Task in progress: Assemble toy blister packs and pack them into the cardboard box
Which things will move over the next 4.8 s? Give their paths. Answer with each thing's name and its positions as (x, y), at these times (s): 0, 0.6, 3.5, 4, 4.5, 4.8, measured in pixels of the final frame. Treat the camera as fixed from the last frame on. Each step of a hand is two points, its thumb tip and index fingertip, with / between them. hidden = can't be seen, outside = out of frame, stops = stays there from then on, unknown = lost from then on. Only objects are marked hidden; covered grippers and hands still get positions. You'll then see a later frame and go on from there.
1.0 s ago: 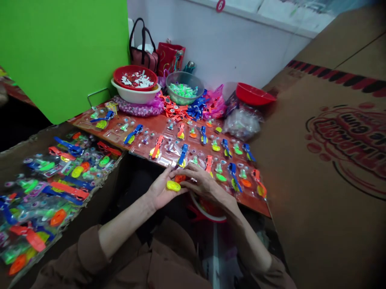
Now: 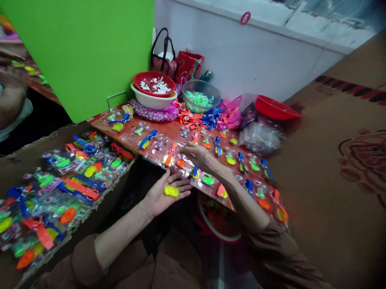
yellow plastic disc: (171, 191) (172, 182) (184, 137) stops
green plastic disc: hidden hidden hidden hidden (229, 217) (190, 217)
left hand: (171, 169)/(183, 174) (169, 168)/(177, 173) (179, 192)/(177, 191) (180, 196)/(177, 195) (188, 203)/(186, 206) (186, 201)/(194, 209)
right hand: (185, 153)/(179, 157) (173, 181)/(167, 180) unknown

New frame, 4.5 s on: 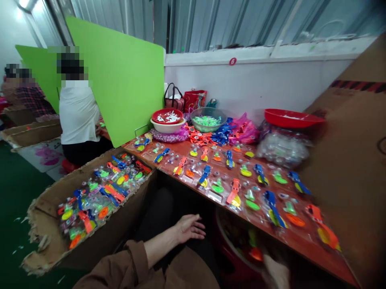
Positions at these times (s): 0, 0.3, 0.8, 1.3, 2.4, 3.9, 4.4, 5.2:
yellow plastic disc: hidden (200, 219) (189, 218) (193, 222) (164, 203) (169, 164) stops
green plastic disc: (253, 238) (203, 228) (195, 226) (193, 234) (166, 213) (153, 152) stops
yellow plastic disc: hidden (195, 227) (186, 227) (185, 233) (157, 211) (147, 184) (140, 176) (139, 176)
left hand: (200, 214)/(200, 219) (197, 210)/(205, 218) (187, 209)/(194, 213) (191, 211)/(194, 220) (164, 195)/(164, 199) (146, 173)/(149, 172) (137, 165)/(141, 165) (134, 168)/(137, 165)
right hand: (251, 234)/(252, 234) (198, 227)/(198, 220) (203, 219)/(203, 213) (211, 229)/(209, 225) (161, 196)/(163, 199) (152, 149)/(152, 151) (137, 170)/(135, 173) (137, 172)/(134, 172)

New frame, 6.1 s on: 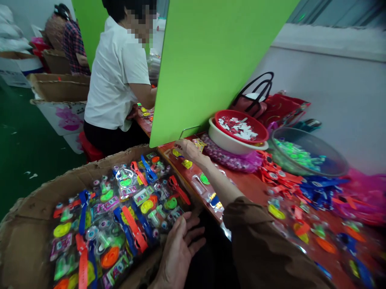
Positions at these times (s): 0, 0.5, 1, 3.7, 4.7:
left hand: (183, 219)/(189, 213) outside outside (206, 142)/(203, 141) (205, 142)/(205, 140)
right hand: (176, 148)/(175, 150) (150, 180)/(149, 179) outside unknown

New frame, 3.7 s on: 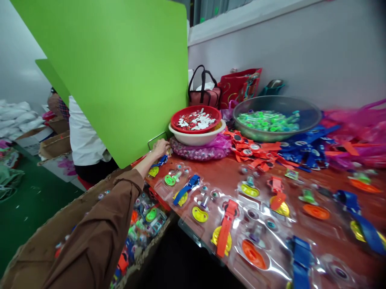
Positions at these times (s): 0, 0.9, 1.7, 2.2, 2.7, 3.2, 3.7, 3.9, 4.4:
small white card: hidden hidden (172, 149) (158, 283) (164, 182) (159, 187) hidden hidden hidden
small white card: hidden hidden hidden hidden (133, 206) (122, 193) (135, 194) (142, 173) (139, 168)
left hand: (171, 147)/(170, 147) (168, 147)/(169, 145) (170, 147)/(169, 147) (157, 288)/outside (135, 194)/(133, 196) (123, 184)/(123, 188) (130, 185)/(135, 185) (131, 180)/(132, 175) (137, 173)/(138, 167)

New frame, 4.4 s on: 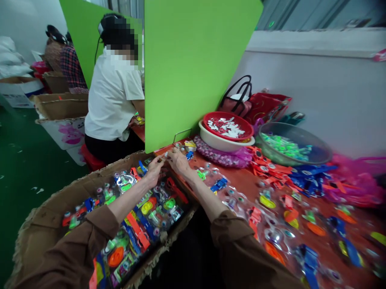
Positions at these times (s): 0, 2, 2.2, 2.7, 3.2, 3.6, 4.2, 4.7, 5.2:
stack of small white cards: hidden hidden hidden (193, 145) (196, 156) outside outside outside outside
small white card: hidden hidden hidden hidden hidden hidden outside outside (239, 232)
left hand: (166, 161)/(165, 155) (194, 142)/(195, 144) (193, 143)/(194, 145) (190, 139)/(195, 140) (195, 159)/(196, 150) outside/(248, 280) outside outside outside/(210, 278)

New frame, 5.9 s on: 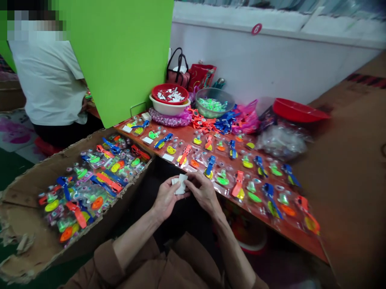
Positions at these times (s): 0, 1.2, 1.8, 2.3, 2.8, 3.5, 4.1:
stack of small white cards: (178, 186) (182, 189) (184, 182) (183, 182) (200, 193) (213, 201) (220, 209)
small white card: (183, 179) (198, 169) (190, 166) (188, 165) (193, 165) stops
small white card: hidden hidden hidden hidden (210, 190) (223, 187) (223, 187)
left hand: (183, 181)/(181, 178) (186, 185)/(182, 180) (188, 178)/(184, 175) (186, 178)/(183, 175) (204, 188)/(200, 186) (220, 197)/(212, 192) (225, 203)/(222, 198)
right hand: (186, 179)/(186, 176) (187, 186)/(185, 180) (196, 170)/(191, 163) (195, 168)/(190, 163) (216, 188)/(214, 187) (223, 205)/(223, 202) (264, 200)/(260, 200)

